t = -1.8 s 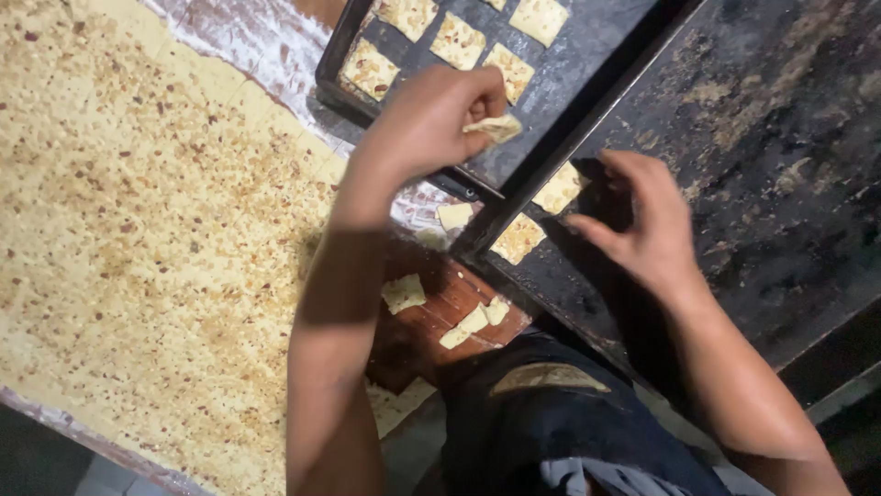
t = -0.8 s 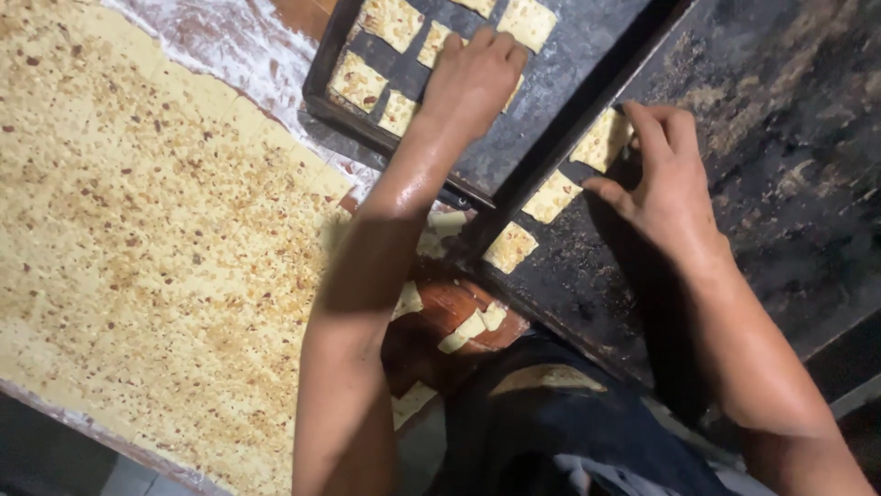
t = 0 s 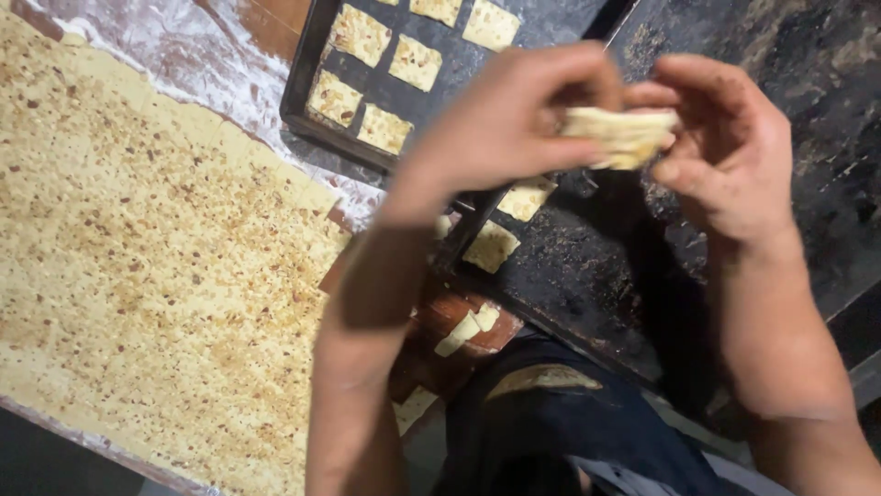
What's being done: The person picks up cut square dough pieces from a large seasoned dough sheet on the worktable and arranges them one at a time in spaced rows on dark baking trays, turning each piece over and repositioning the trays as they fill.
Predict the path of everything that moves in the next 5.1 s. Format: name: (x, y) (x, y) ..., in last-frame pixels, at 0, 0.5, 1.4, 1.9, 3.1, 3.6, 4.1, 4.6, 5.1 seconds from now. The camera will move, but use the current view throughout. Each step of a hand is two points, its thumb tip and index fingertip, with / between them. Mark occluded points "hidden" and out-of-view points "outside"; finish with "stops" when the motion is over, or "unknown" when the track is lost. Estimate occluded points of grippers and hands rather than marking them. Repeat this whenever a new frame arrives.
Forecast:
seasoned dough square: (619, 135) (639, 68) (624, 64) stops
seasoned dough square: (491, 25) (516, 14) (582, 33) (694, 25) hidden outside stops
pale dough square: hidden hidden hidden outside outside outside outside outside (744, 84)
left hand: (609, 149)/(611, 114) (484, 47)/(500, 2) (565, 73)/(564, 40) (527, 12)/outside outside outside unknown
right hand: (663, 168)/(671, 65) (646, 86)/(654, 40) (682, 83)/outside (705, 32)/(704, 8) outside outside outside outside outside

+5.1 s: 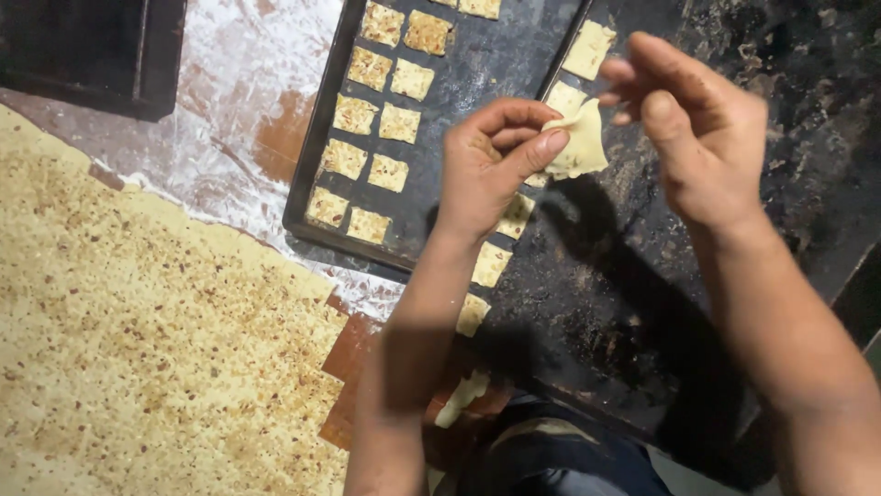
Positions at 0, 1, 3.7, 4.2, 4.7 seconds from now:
pale dough square: (578, 141) (642, 23) outside stops
left hand: (558, 136)/(554, 116) (591, 25)/outside (449, 32)/outside unknown
right hand: (645, 105)/(633, 51) (650, 32)/(658, 10) unknown

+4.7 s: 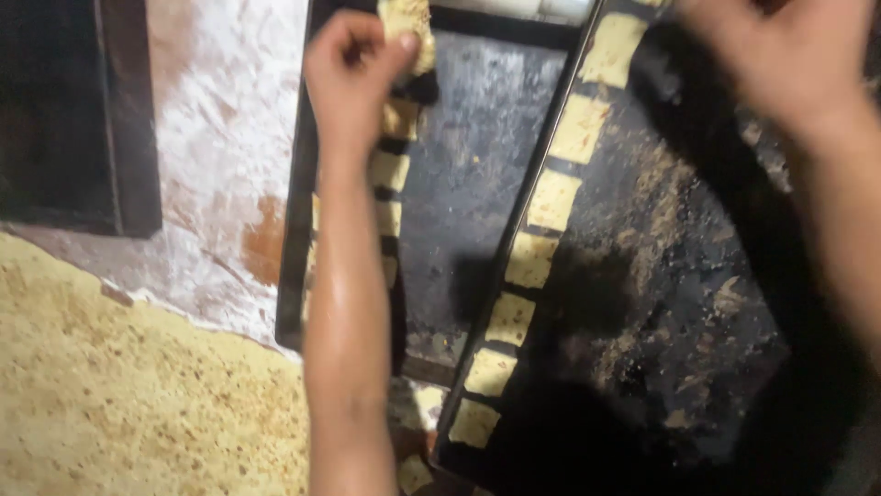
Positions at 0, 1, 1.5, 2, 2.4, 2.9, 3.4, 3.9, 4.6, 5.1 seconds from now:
heavily seasoned dough square: (399, 118) (399, 118) (399, 118) (384, 134) (476, 400) (519, 476) (517, 494) stops
seasoned dough square: (359, 345) (359, 345) (359, 345) (359, 345) (359, 345) (359, 345) (359, 345) (399, 336) (542, 402) (550, 438)
seasoned dough square: (390, 270) (390, 270) (390, 270) (390, 270) (390, 270) (390, 270) (390, 270) (390, 270) (390, 270) (390, 300)
left hand: (415, 60)/(397, 52) (381, 205)/(359, 167) (382, 189)/(361, 157) (378, 129)/(382, 111) (491, 393)/(476, 358) (438, 490)/(412, 436) (382, 364)/(366, 340) (378, 324)/(383, 317) (459, 369)/(445, 341) (398, 338)/(376, 322)

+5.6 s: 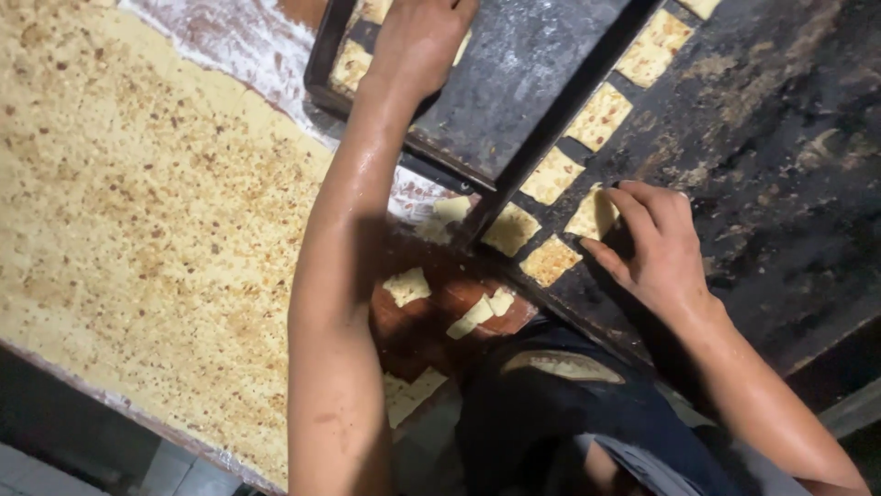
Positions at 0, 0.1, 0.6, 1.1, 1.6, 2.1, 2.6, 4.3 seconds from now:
seasoned dough square: (593, 214) (588, 212) (590, 193) stops
seasoned dough square: (442, 52) (443, 55) (580, 253) (580, 276) (571, 275) (570, 268) stops
seasoned dough square: (351, 66) (351, 66) (351, 66) (351, 66) (361, 51) (429, 116) (498, 182) (588, 279)
right hand: (590, 240)/(610, 191) (597, 239)/(621, 191) (611, 288)/(620, 225) (596, 287)/(603, 252) (588, 285)/(592, 256) (596, 284)/(601, 254) (654, 296)/(666, 251) (671, 320)/(698, 292)

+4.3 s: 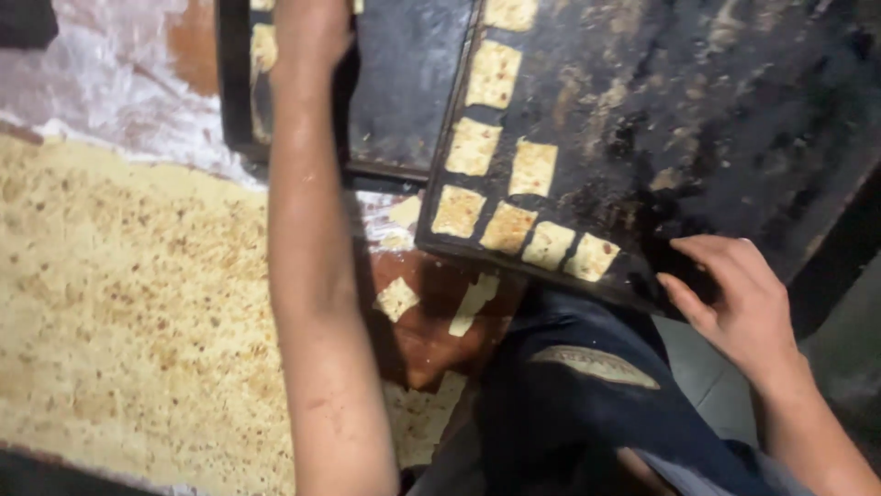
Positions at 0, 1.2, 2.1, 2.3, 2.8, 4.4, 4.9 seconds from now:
seasoned dough square: hidden (644, 265) (632, 279) stops
seasoned dough square: (263, 48) (263, 48) hidden hidden (689, 232) (707, 283) (694, 284)
left hand: (336, 8)/(338, 1) (557, 225)/(551, 185) (296, 47)/(298, 30) (271, 65)/(272, 57) (675, 241)/(677, 209) (552, 215)/(537, 190) (424, 110)/(403, 90)
right hand: (665, 279)/(680, 243) (672, 275)/(668, 238) (697, 275)/(714, 243) (711, 265)/(733, 236) (780, 293)/(798, 229) (710, 297)/(716, 249) (705, 298)/(702, 257)

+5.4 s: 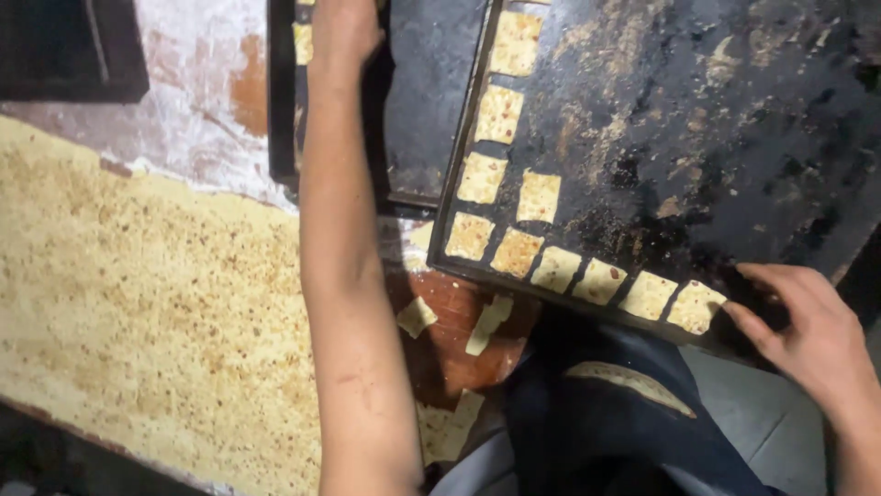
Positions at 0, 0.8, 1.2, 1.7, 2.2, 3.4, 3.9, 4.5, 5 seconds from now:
seasoned dough square: (695, 307) hidden hidden (749, 325) (741, 328) hidden (721, 352) stops
seasoned dough square: hidden (788, 323) (828, 330) (813, 347) (812, 356) hidden (765, 370) stops
seasoned dough square: (303, 44) (303, 44) (303, 44) (303, 44) (303, 44) hidden hidden (342, 150) (605, 242)
left hand: (364, 13)/outside (813, 344)/(833, 302) (818, 341)/(833, 296) (771, 321)/(802, 297) (772, 324)/(797, 308) (398, 242)/(373, 221) unknown
right hand: (731, 310)/(747, 268) outside (850, 359)/(838, 314) (847, 365)/(821, 316) (856, 366)/(831, 341) (668, 338)/(662, 321) (620, 293)/(618, 278) (617, 240)/(616, 222) (608, 269)/(605, 231)

